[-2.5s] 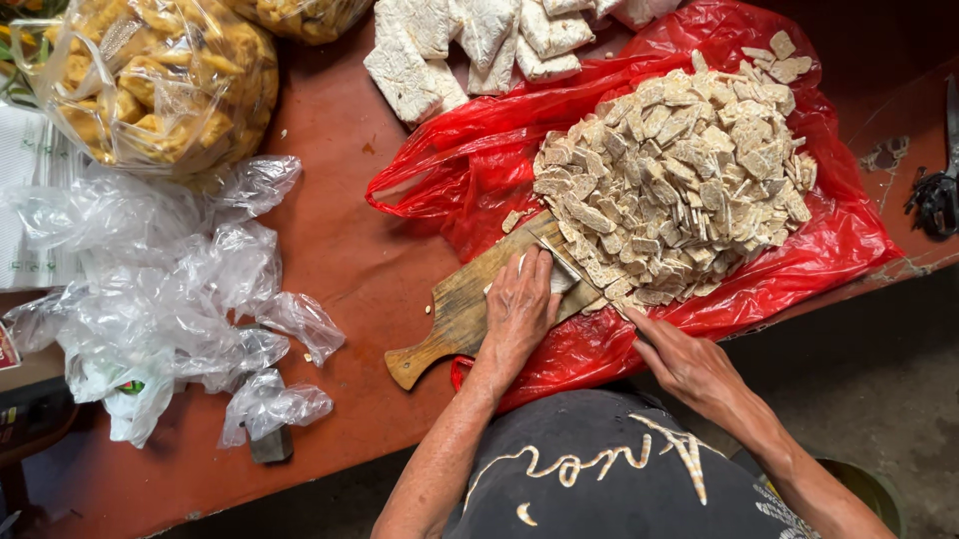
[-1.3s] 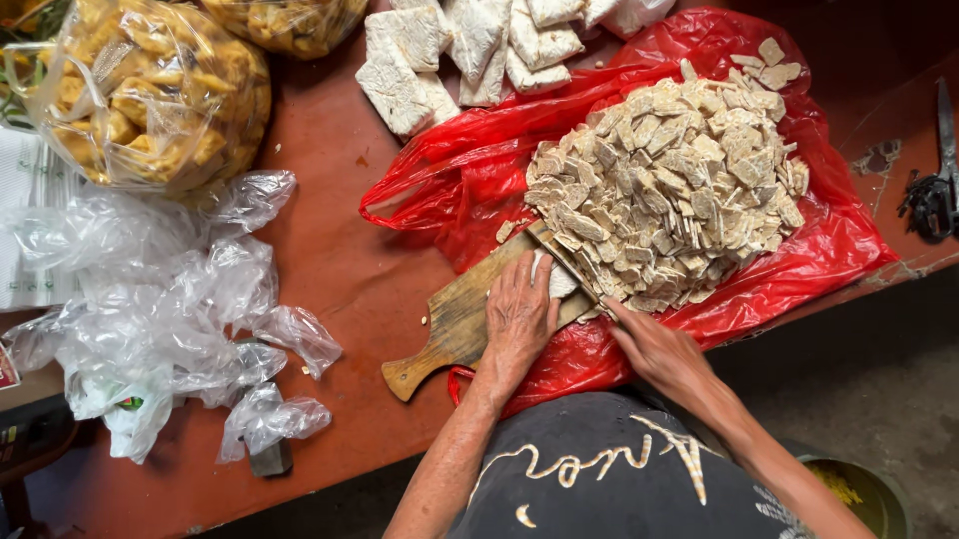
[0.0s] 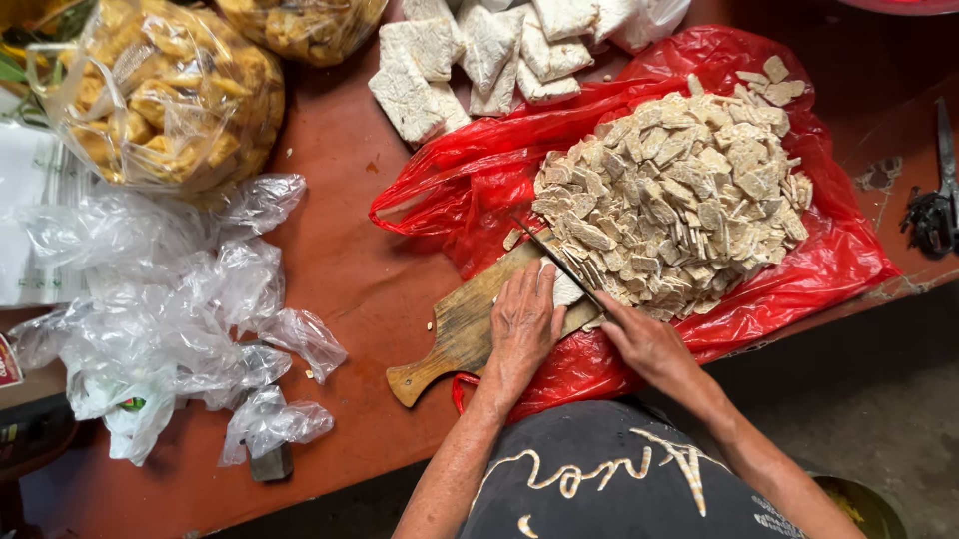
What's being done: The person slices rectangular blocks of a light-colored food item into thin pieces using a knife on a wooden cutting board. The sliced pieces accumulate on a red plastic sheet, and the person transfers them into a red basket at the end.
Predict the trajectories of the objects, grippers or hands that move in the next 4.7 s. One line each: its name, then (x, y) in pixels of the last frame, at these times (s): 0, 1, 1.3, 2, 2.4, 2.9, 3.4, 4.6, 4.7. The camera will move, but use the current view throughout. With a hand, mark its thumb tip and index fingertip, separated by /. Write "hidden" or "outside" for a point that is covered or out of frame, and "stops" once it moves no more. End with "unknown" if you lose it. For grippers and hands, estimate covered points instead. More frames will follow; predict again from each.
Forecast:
kitchen knife: (569, 274) (588, 256) (588, 287) (583, 285) (565, 269) (589, 291) (585, 286) (602, 299) (599, 296)
right hand: (605, 330)/(597, 291) (622, 309)/(620, 282) (637, 353)/(628, 313) (630, 346)/(622, 305) (604, 326)/(597, 291) (632, 359)/(621, 317) (623, 349)/(615, 309) (652, 372)/(644, 325) (645, 364)/(637, 320)

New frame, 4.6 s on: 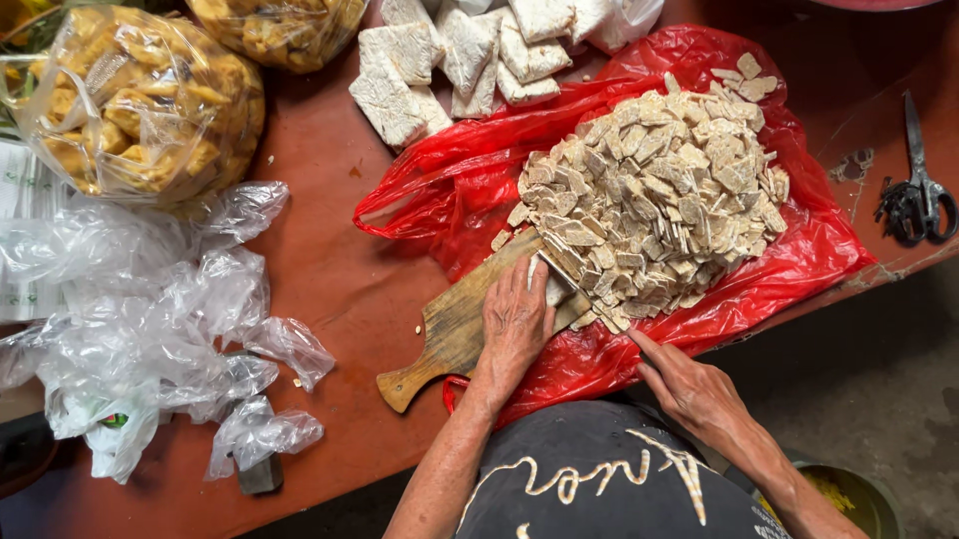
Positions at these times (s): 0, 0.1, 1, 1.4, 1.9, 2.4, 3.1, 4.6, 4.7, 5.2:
kitchen knife: (590, 299) (587, 296) (564, 269) (580, 292) (580, 235) (568, 268) (576, 290) (574, 256) (580, 260) (554, 273)
right hand: (642, 371)/(633, 324) (634, 363)/(625, 319) (597, 320)/(589, 282) (624, 355)/(615, 313) (619, 294)/(616, 262) (604, 328)/(599, 292) (622, 352)/(613, 313) (605, 320)/(598, 288) (617, 328)/(610, 293) (598, 328)/(586, 293)

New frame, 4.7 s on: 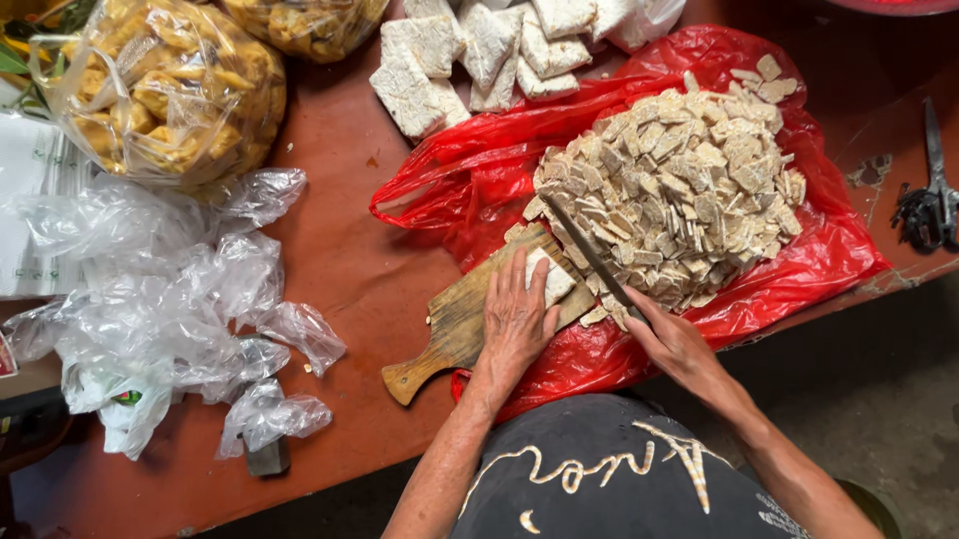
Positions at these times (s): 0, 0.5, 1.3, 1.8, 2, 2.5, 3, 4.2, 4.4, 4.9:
kitchen knife: (590, 258) (563, 270) (579, 252) (591, 291) (569, 269) (580, 286) (586, 287) (589, 288) (580, 284) (581, 257)
right hand: (625, 326)/(619, 291) (605, 325)/(595, 291) (613, 311)/(605, 282) (636, 350)/(627, 311) (607, 316)/(598, 279) (623, 340)/(615, 302) (639, 348)/(626, 308) (637, 347)/(626, 308) (624, 338)/(614, 301) (618, 315)/(611, 280)

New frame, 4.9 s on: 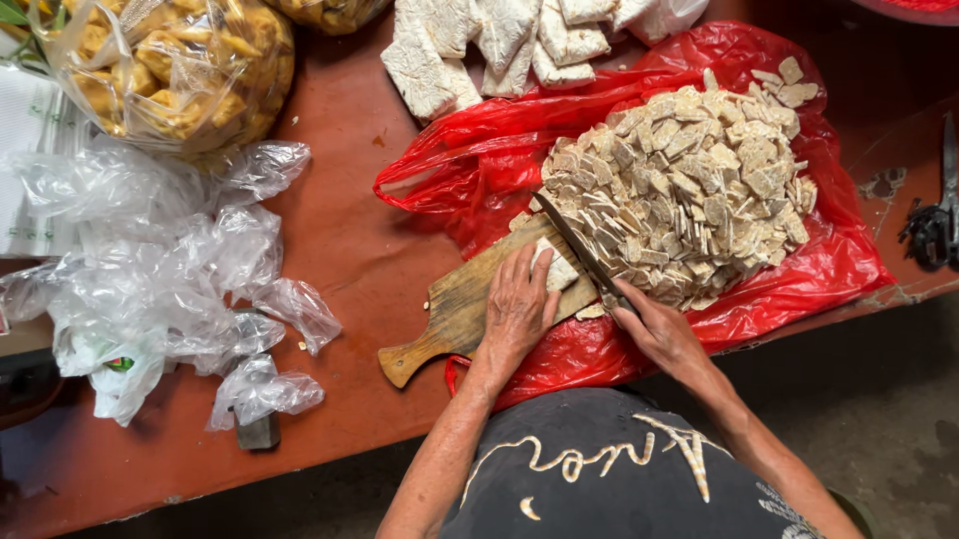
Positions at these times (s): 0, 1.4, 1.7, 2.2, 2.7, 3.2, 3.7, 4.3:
kitchen knife: (581, 250) (566, 261) (585, 278) (576, 254) (559, 251) (592, 284) (573, 265) (575, 265)
left hand: (554, 292)/(546, 248) (556, 289)/(550, 247) (555, 288)/(547, 246) (556, 285)/(547, 244) (558, 286)/(546, 244) (545, 272)/(543, 250) stops
right hand: (616, 310)/(611, 274) (599, 313)/(595, 279) (626, 339)/(618, 298) (610, 315)/(605, 278) (596, 312)/(591, 276) (636, 347)/(627, 306) (616, 327)/(609, 286) (613, 329)/(606, 291)

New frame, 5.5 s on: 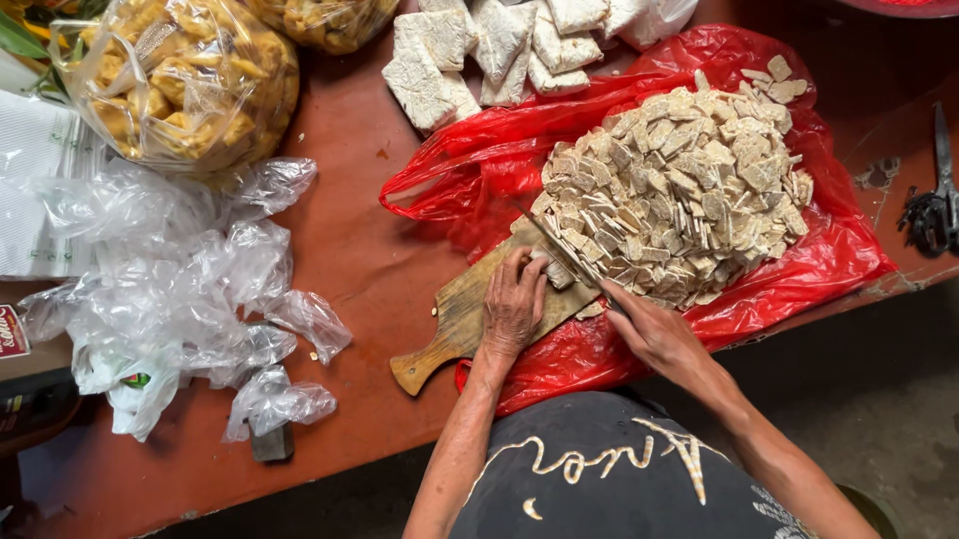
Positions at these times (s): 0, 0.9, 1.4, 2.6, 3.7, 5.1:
kitchen knife: (574, 260) (585, 292) (573, 280) (547, 255) (553, 266) (558, 262)
right hand: (608, 319)/(600, 280) (635, 357)/(623, 317) (614, 340)/(605, 302) (588, 313)/(581, 276) (591, 320)/(584, 283) (593, 319)/(587, 283)

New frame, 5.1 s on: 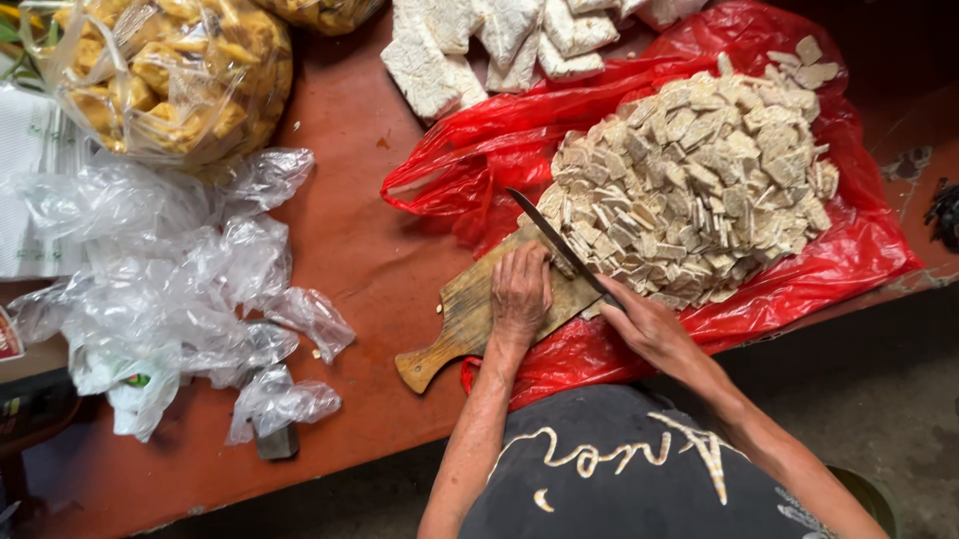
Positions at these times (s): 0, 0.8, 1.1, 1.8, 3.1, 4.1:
kitchen knife: (566, 252) (572, 251) (575, 276) (662, 204) (617, 242) (604, 311)
wooden cutting board: (494, 304) (494, 304) (518, 302) (537, 292) (533, 282) (402, 304)
left hand: (543, 263)/(541, 251) (541, 261)/(540, 247) (521, 254)/(520, 245) (528, 256)/(526, 240) (488, 338)/(464, 295) (399, 410)/(353, 373)
right hand: (601, 311)/(596, 274) (604, 310)/(598, 272) (615, 326)/(607, 288) (689, 277)/(685, 250) (647, 314)/(647, 279) (597, 336)/(594, 295)

